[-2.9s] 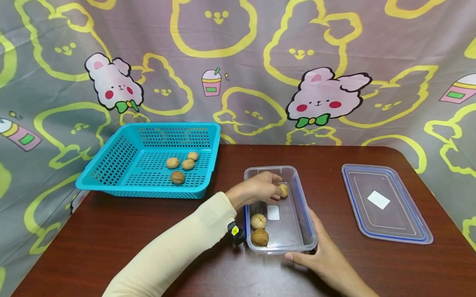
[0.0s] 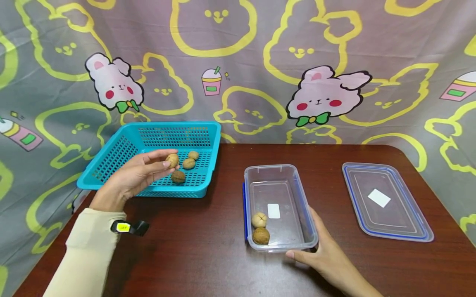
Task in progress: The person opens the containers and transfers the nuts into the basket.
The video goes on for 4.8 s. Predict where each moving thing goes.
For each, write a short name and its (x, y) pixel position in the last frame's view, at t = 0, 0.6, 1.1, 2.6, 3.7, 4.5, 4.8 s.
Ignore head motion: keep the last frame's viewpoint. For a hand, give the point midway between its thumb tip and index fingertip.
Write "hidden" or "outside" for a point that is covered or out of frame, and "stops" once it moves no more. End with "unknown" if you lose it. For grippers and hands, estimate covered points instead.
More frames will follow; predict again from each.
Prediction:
small tan walnut: (173, 160) (160, 162) (161, 171) (159, 178) stops
left hand: (174, 157) (160, 160) (160, 169) (153, 160) (218, 163) (262, 191) (269, 192)

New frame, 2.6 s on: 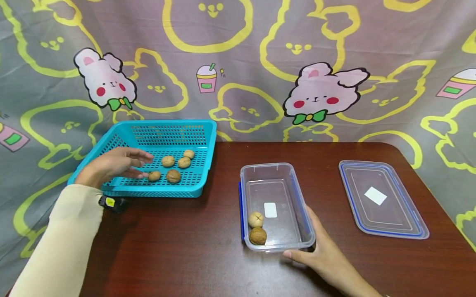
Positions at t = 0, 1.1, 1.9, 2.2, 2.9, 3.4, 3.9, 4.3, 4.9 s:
pale round walnut: (256, 219) (256, 219) (256, 219) (256, 219) (256, 219) (270, 221) (284, 220) (292, 221) (294, 217)
left hand: (147, 159) (214, 163) (259, 191) (266, 191) (278, 191) (284, 200) (291, 207) (297, 214) (299, 223)

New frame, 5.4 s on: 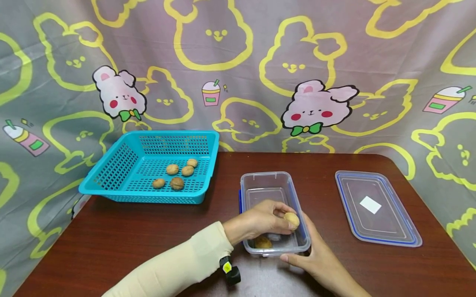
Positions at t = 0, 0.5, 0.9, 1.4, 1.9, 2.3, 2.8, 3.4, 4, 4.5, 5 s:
pale round walnut: (292, 220) (277, 215) (238, 197) (177, 173) (153, 168) (146, 169) (145, 175) (149, 178) (144, 184) stops
left hand: (297, 223) (282, 216) (241, 197) (179, 170) (154, 166) (150, 166) (147, 173) (147, 177) (137, 172) (158, 160) (194, 171)

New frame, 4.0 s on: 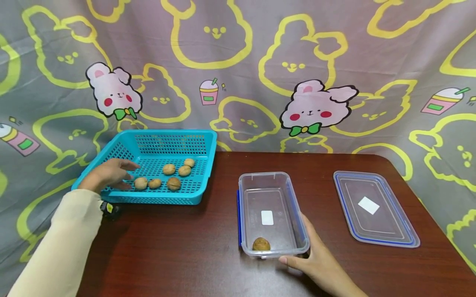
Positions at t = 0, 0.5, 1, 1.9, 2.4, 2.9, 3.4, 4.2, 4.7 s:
large brown walnut: (261, 245) (261, 245) (261, 245) (261, 245) (261, 245) (261, 245) (261, 245) (271, 244) (271, 242)
left hand: (132, 172) (154, 160) (192, 172) (252, 210) (269, 220) (271, 230) (272, 239) (274, 247) (275, 245)

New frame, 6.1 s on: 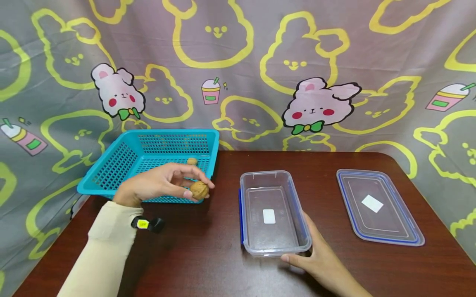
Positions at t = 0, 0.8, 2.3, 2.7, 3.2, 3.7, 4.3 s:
large brown walnut: (199, 190) (151, 164) (154, 167) (154, 168) (156, 170) stops
left hand: (201, 190) (150, 163) (154, 163) (153, 166) (154, 167) (153, 167) (147, 158)

